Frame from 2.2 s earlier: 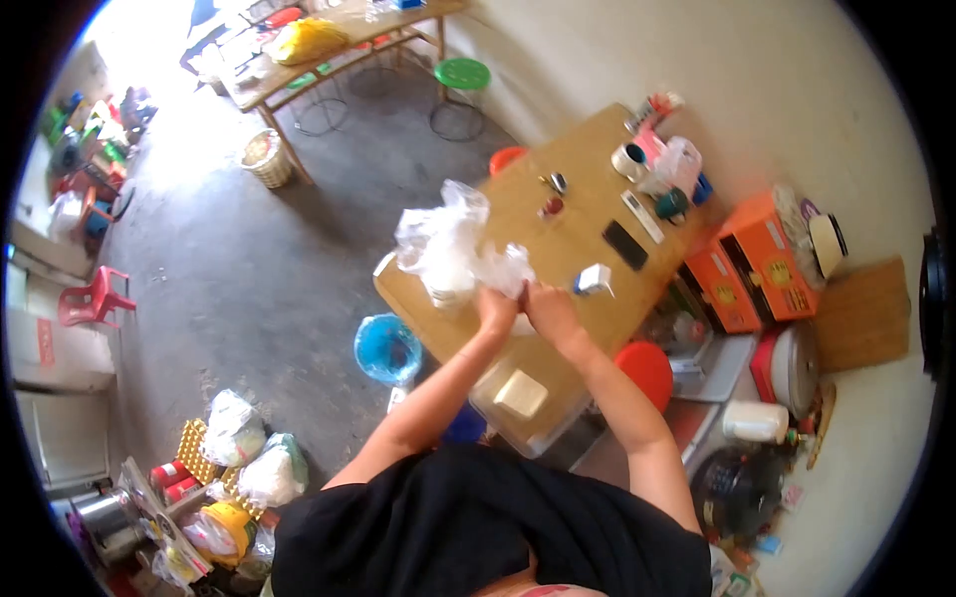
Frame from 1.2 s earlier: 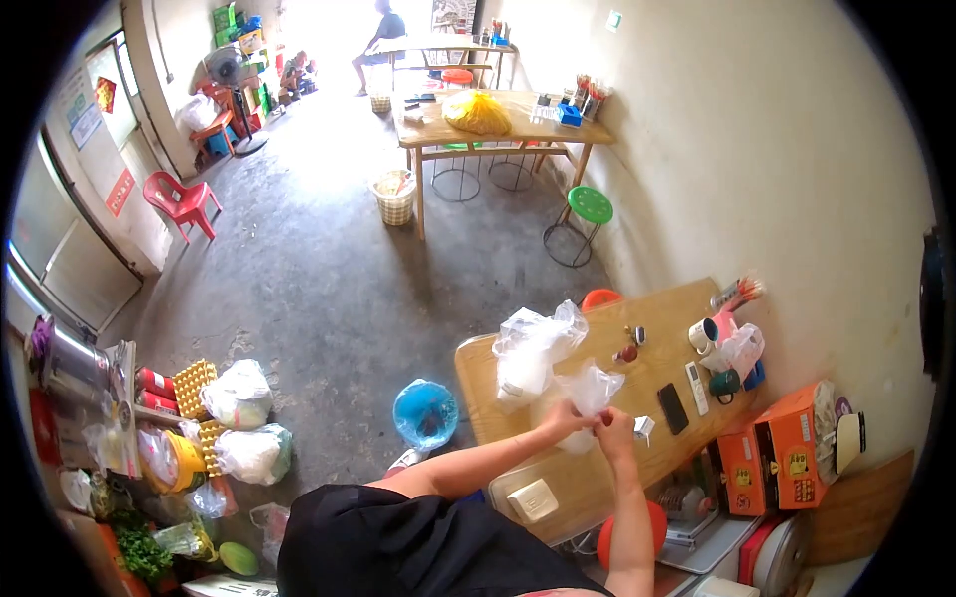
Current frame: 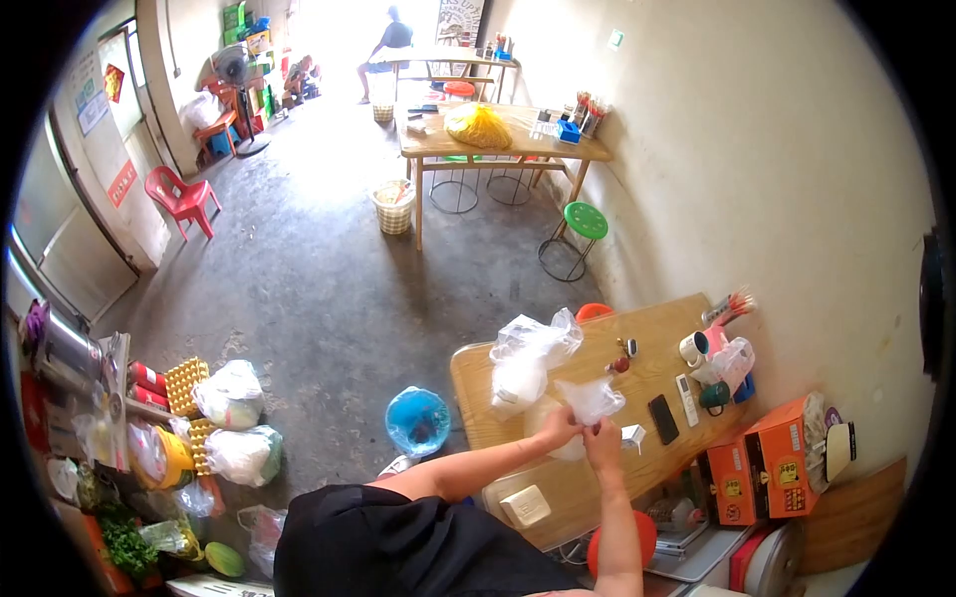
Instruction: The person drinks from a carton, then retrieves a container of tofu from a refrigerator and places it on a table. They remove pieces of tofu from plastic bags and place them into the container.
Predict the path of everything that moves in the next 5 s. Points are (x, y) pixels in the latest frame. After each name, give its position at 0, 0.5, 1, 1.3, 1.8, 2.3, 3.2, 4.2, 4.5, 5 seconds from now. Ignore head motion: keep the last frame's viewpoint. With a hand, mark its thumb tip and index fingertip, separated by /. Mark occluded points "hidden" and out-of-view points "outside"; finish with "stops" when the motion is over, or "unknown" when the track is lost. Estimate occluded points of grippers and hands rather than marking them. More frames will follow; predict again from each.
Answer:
left hand: (588, 422)/(580, 418) (588, 415)/(586, 415) (589, 409)/(586, 413) (586, 409)/(582, 415) (584, 408)/(578, 417) (588, 418)/(583, 417) (576, 416)/(579, 411) (575, 408)/(570, 412) (577, 414)/(576, 409) (575, 409)/(573, 396)
right hand: (587, 424)/(592, 425) (588, 420)/(590, 420) (589, 416)/(591, 416) (587, 415)/(586, 417) (589, 414)/(587, 417) (583, 419)/(580, 420) (572, 420)/(579, 410) (582, 417)/(586, 416) stops

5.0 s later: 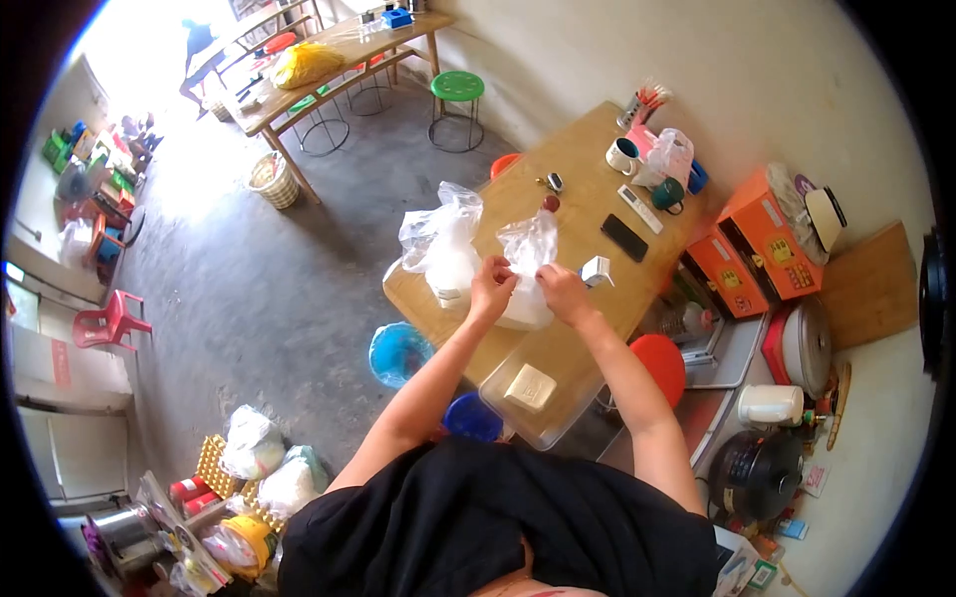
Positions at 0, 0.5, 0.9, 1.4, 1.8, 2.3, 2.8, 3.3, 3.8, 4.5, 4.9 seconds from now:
clear plastic bag: (526, 266) (530, 276) (527, 271) (528, 273) (528, 273) (528, 273) (528, 273) (528, 273) (524, 272) (528, 289) (519, 297)
left hand: (517, 275)/(509, 263) (500, 273)/(496, 267) (486, 269)/(482, 263) (438, 363)/(452, 370) (387, 342)/(372, 343) (495, 398)/(497, 410) (491, 395)/(502, 408) (490, 395)/(501, 407) (507, 322)/(503, 306) (501, 279)/(498, 283) (481, 278)/(490, 281)
right hand: (539, 275)/(539, 276) (575, 275)/(574, 272) (602, 287)/(603, 284) (473, 384)/(469, 381) (527, 397)/(527, 384) (546, 369)/(550, 364) (534, 378)/(538, 372) (526, 379)/(530, 369) (556, 234)/(577, 221) (567, 337)/(574, 328) (545, 316)/(544, 304)

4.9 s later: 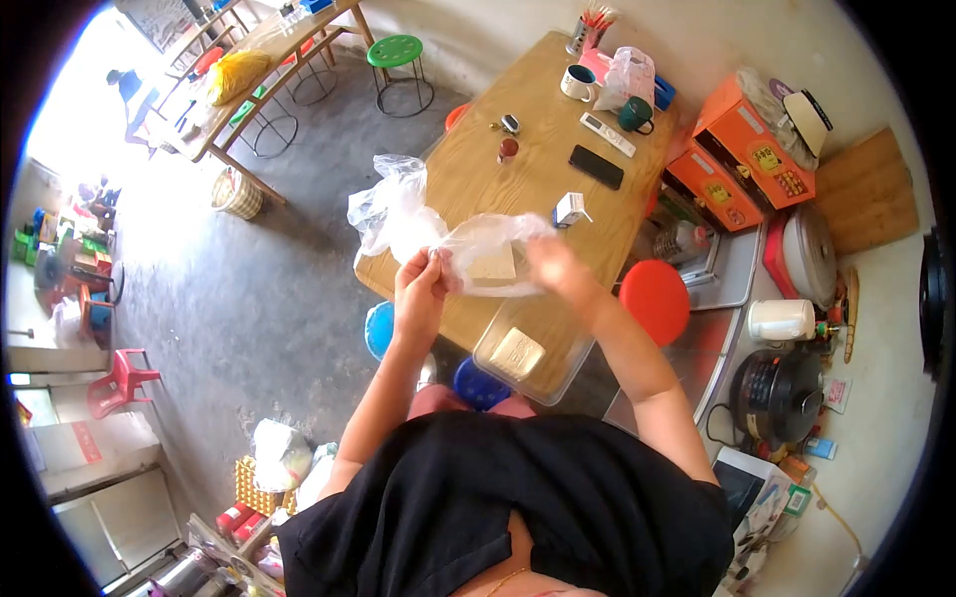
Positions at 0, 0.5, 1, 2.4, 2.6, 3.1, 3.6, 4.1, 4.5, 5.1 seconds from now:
clear plastic bag: (491, 254) (496, 239) (503, 257) (574, 281) (576, 287) (528, 261) (559, 277) (491, 138) stops
large thick tofu block: (491, 263) (487, 260) hidden (522, 263) (556, 267) (586, 277) (612, 270) (620, 302) (553, 302) (555, 299)
left hand: (436, 248)/(447, 248) (455, 248)/(445, 243) (486, 288)/(484, 272) (484, 190)/(497, 201) (472, 192)/(485, 205) (449, 215)/(464, 211) (555, 289)/(539, 244) (486, 165)/(492, 164) (501, 267)/(491, 257) (542, 283)/(534, 279)
right hand: (522, 268)/(520, 255) (486, 265)/(488, 258) (469, 259)/(480, 252) (581, 257)/(560, 231) (604, 259)/(578, 244) (619, 261)/(589, 252) (657, 260)/(625, 246) (650, 295)/(627, 279) (546, 297)/(574, 274) (570, 290)/(566, 291)

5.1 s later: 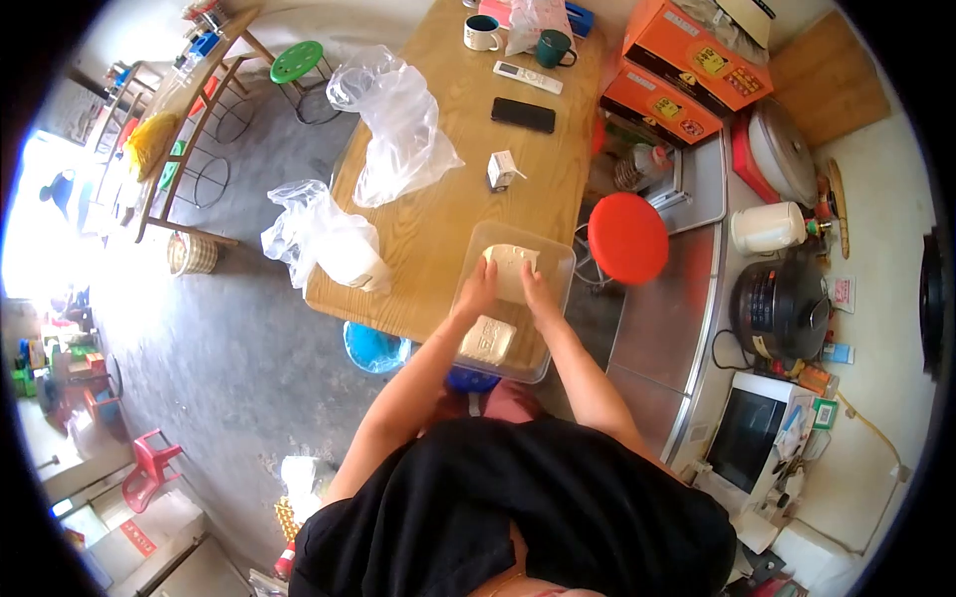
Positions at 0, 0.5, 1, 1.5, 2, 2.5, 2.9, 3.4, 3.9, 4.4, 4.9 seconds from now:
whitish plastic bag with tofu: (329, 239) (329, 239) (329, 239) (329, 239) (329, 239) (338, 224) (333, 237) (352, 242) (358, 262) stops
left hand: (490, 258)/(484, 254) (476, 276)/(473, 275) (447, 316)/(442, 311) (444, 311)/(446, 321) (361, 289)/(338, 289) (272, 224)/(271, 235) (255, 223)/(265, 225) (349, 265)/(334, 257) (342, 272)/(339, 274) (352, 268)/(357, 270) (353, 273)/(359, 274)
right hand: (522, 258)/(522, 257) (542, 272)/(535, 274) (508, 327)/(507, 332) (485, 325)/(487, 339) (471, 299)/(480, 279) (316, 254)/(327, 240) (336, 253)/(338, 245) (352, 253)/(353, 250) (367, 262)/(367, 260) (353, 268)/(356, 264) (348, 268)/(356, 263)

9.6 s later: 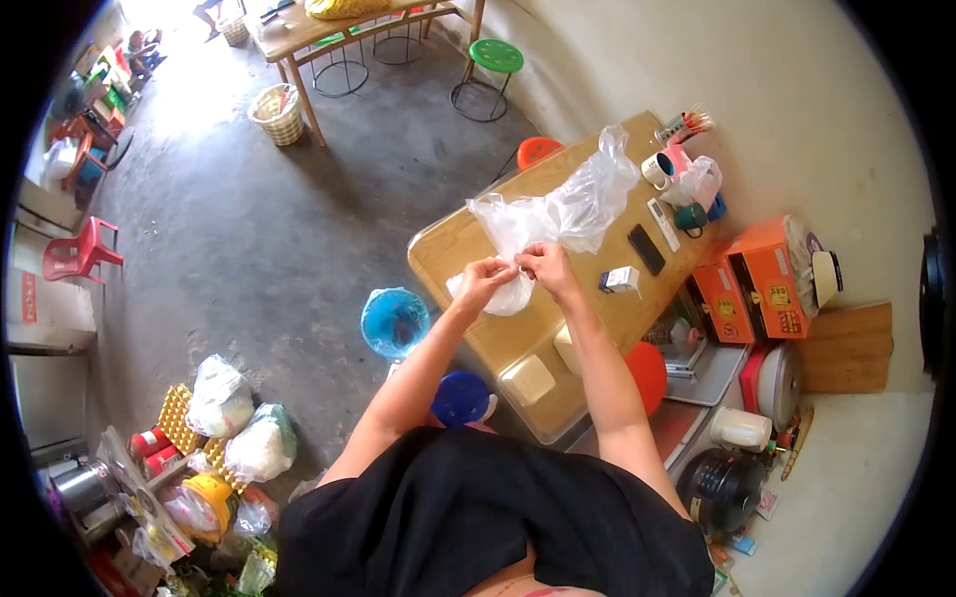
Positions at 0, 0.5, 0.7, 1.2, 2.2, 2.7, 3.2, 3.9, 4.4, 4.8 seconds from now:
whitish plastic bag with tofu: (505, 258) (505, 262) (508, 262) (495, 254) (498, 252) (497, 253) (492, 248) (504, 242) (497, 270) (496, 281)
left hand: (514, 265)/(515, 267) (506, 267)/(511, 272) (508, 267)/(514, 271) (514, 258)/(518, 269) (508, 253)/(513, 261) (501, 255)/(508, 262) (510, 264)/(507, 263) (439, 236)/(439, 240) (386, 292)/(391, 289) (391, 296)/(392, 293)
right hand: (516, 253)/(518, 259) (516, 259)/(515, 264) (516, 265)/(518, 270) (513, 266)/(522, 267) (517, 258)/(515, 265) (511, 262)/(510, 276) (514, 248)/(518, 254) (563, 252)/(565, 256) (571, 260)/(570, 257) (567, 269)/(562, 257)

